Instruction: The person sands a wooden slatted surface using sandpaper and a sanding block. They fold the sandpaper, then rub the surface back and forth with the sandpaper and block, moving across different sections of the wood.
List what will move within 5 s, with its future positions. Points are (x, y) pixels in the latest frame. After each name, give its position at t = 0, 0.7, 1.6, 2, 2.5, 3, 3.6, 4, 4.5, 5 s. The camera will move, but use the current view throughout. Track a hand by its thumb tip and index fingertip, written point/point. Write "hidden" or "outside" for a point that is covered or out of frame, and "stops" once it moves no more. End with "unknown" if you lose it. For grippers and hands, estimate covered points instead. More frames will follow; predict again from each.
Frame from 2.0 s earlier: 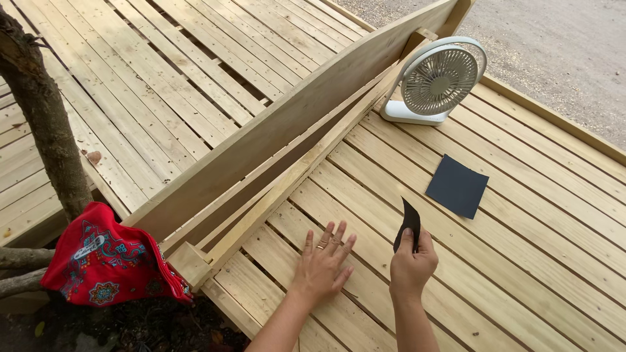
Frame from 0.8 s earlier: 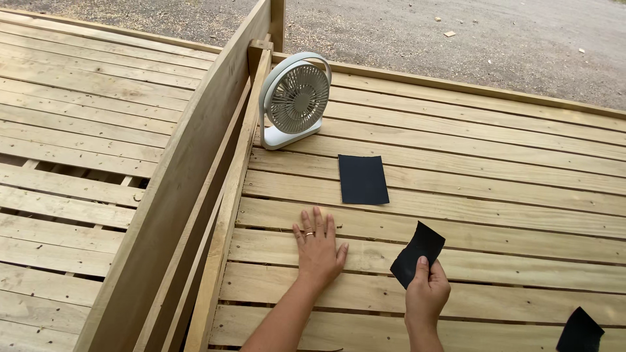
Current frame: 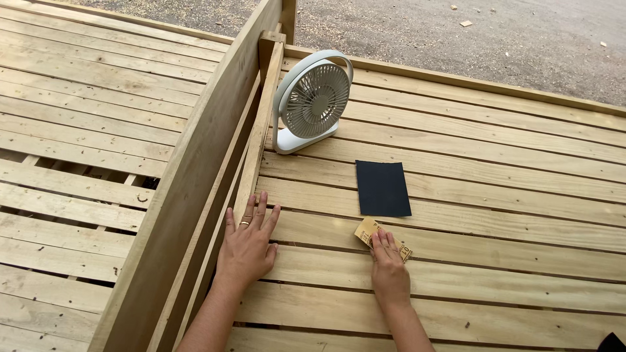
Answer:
small sandpaper piece with tan backing: (379, 238) (331, 230) (352, 234) (367, 237) (503, 257) (567, 227) (544, 230) (472, 239) (504, 247) (514, 253)
large black sandpaper sheet: (382, 189) (382, 189) (382, 189) (382, 189) (382, 189) (436, 210) (593, 333) stops
left hand: (271, 245)/(274, 206) (283, 236)/(273, 200) (302, 245)/(280, 219) (306, 248)/(289, 220) (320, 231)/(306, 217) (399, 221)/(395, 221) (424, 228)/(413, 202) (400, 244)/(389, 219) (402, 244)/(389, 219) (456, 249)/(458, 239)
right hand: (369, 245)/(370, 230) (324, 241)/(327, 225) (358, 251)/(347, 236) (363, 248)/(363, 234) (500, 264)/(499, 252) (561, 243)/(564, 228) (544, 252)/(550, 237) (472, 251)/(467, 236) (483, 249)/(485, 236) (506, 259)/(510, 248)

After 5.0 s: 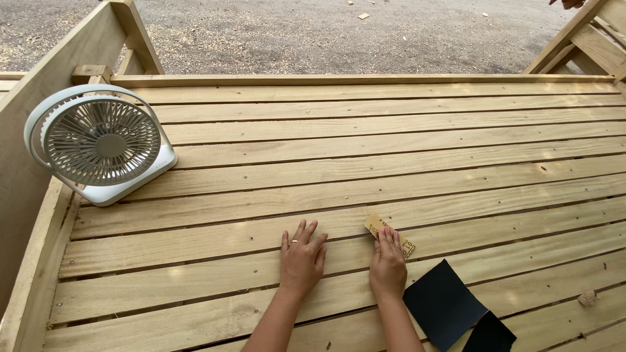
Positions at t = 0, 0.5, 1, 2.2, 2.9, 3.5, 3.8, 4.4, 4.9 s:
small sandpaper piece with tan backing: (386, 234) (384, 235) (336, 239) (373, 219) (296, 239) (299, 222) (367, 227) (393, 217) (370, 218)
left hand: (323, 248)/(325, 237) (333, 238)/(328, 238) (311, 257)/(303, 236) (310, 258)/(304, 234) (215, 248)/(200, 228) (244, 242)/(233, 215) (241, 259)/(226, 234) (233, 257)/(216, 233) (228, 255)/(207, 229)
right hand: (380, 242)/(384, 230) (375, 245)/(378, 232) (330, 255)/(331, 239) (372, 232)/(374, 220) (268, 241)/(270, 227) (304, 223)/(305, 195) (368, 236)/(366, 220) (384, 220)/(385, 207) (377, 228)/(368, 208)

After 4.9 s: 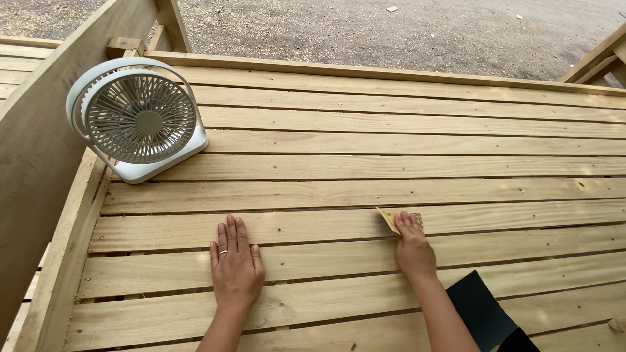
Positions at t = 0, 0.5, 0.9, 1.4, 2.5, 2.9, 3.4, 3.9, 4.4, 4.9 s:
small sandpaper piece with tan backing: (397, 221) (349, 219) (267, 233) (293, 235) (361, 193) (415, 195) (306, 200) (258, 203) (261, 209) (321, 213)
left hand: (253, 246)/(234, 218) (255, 246)/(238, 219) (254, 247)/(236, 220) (254, 247)/(237, 222) (236, 218)/(223, 192) (230, 219)/(213, 200) (226, 218)/(214, 197) (225, 220)/(216, 195) (228, 220)/(216, 198) (225, 224)/(215, 199)
right hand: (404, 232)/(396, 211) (362, 235)/(352, 215) (277, 244)/(269, 226) (306, 247)/(297, 228) (357, 204)/(360, 188) (414, 199)/(414, 186) (325, 215)/(310, 198) (277, 218)/(263, 203) (276, 218)/(269, 202) (329, 227)/(322, 206)

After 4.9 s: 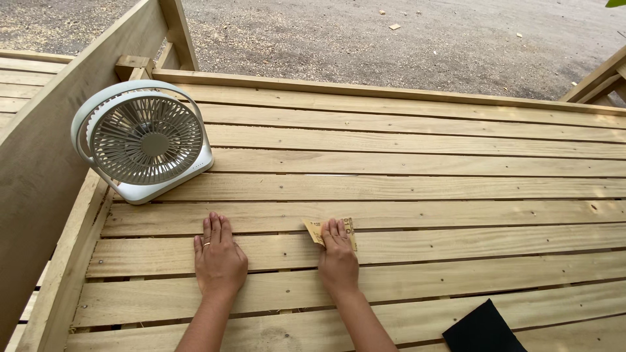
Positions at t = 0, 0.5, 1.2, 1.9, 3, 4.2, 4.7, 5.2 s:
small sandpaper piece with tan backing: (327, 233) (327, 230) (255, 224) (199, 213) (305, 189) (210, 208) (203, 209) (212, 195)
white portable fan: (149, 142) (149, 142) (149, 142) (149, 142) (149, 142) (161, 139) (183, 128) (183, 124)
left hand: (229, 244)/(220, 217) (229, 245)/(221, 219) (227, 239)/(220, 214) (168, 248)/(172, 222) (194, 231)/(182, 206) (154, 192)/(97, 173) (171, 158)/(147, 139) (167, 149)/(148, 132)
right hand: (335, 247)/(328, 225) (333, 243)/(331, 222) (266, 233)/(258, 217) (194, 234)/(188, 216) (292, 194)/(301, 184) (224, 218)/(210, 201) (225, 219)/(212, 196) (217, 208)/(213, 185)

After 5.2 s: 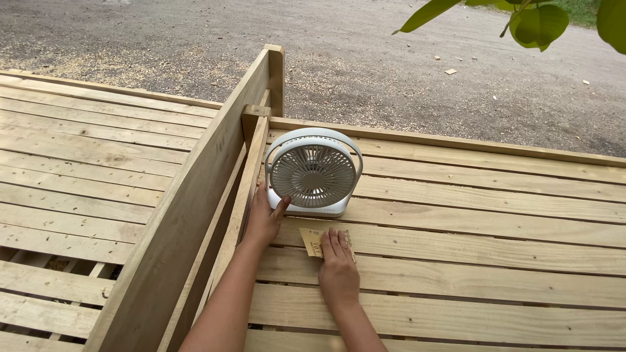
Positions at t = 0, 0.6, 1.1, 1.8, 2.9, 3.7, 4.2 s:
small sandpaper piece with tan backing: (322, 242) (265, 243) (269, 255) (322, 246) (331, 256) (405, 242) (429, 283)
left hand: (289, 196)/(271, 177) (263, 294)/(248, 266) (257, 289)/(244, 260) (263, 282)/(250, 251) (277, 235)/(276, 231) (277, 280)/(260, 252) (279, 303)/(267, 265)
right hand: (326, 257)/(323, 232) (278, 256)/(262, 240) (281, 271)/(262, 254) (318, 269)/(305, 248) (348, 274)/(336, 251) (400, 251)/(402, 234) (438, 293)/(427, 267)

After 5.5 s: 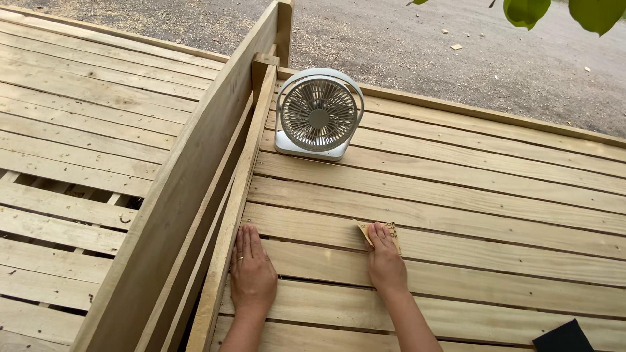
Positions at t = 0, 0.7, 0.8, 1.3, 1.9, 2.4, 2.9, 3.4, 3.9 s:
small sandpaper piece with tan backing: (376, 233) (292, 229) (303, 223) (314, 199) (308, 216) (314, 213) (306, 217) (304, 225) (266, 206)
right hand: (367, 240)/(369, 222) (310, 236)/(296, 209) (309, 224)/(297, 206) (318, 199)/(312, 197) (319, 213)/(306, 206) (331, 214)/(318, 206) (323, 214)/(313, 204) (315, 229)/(305, 213) (276, 215)/(268, 196)

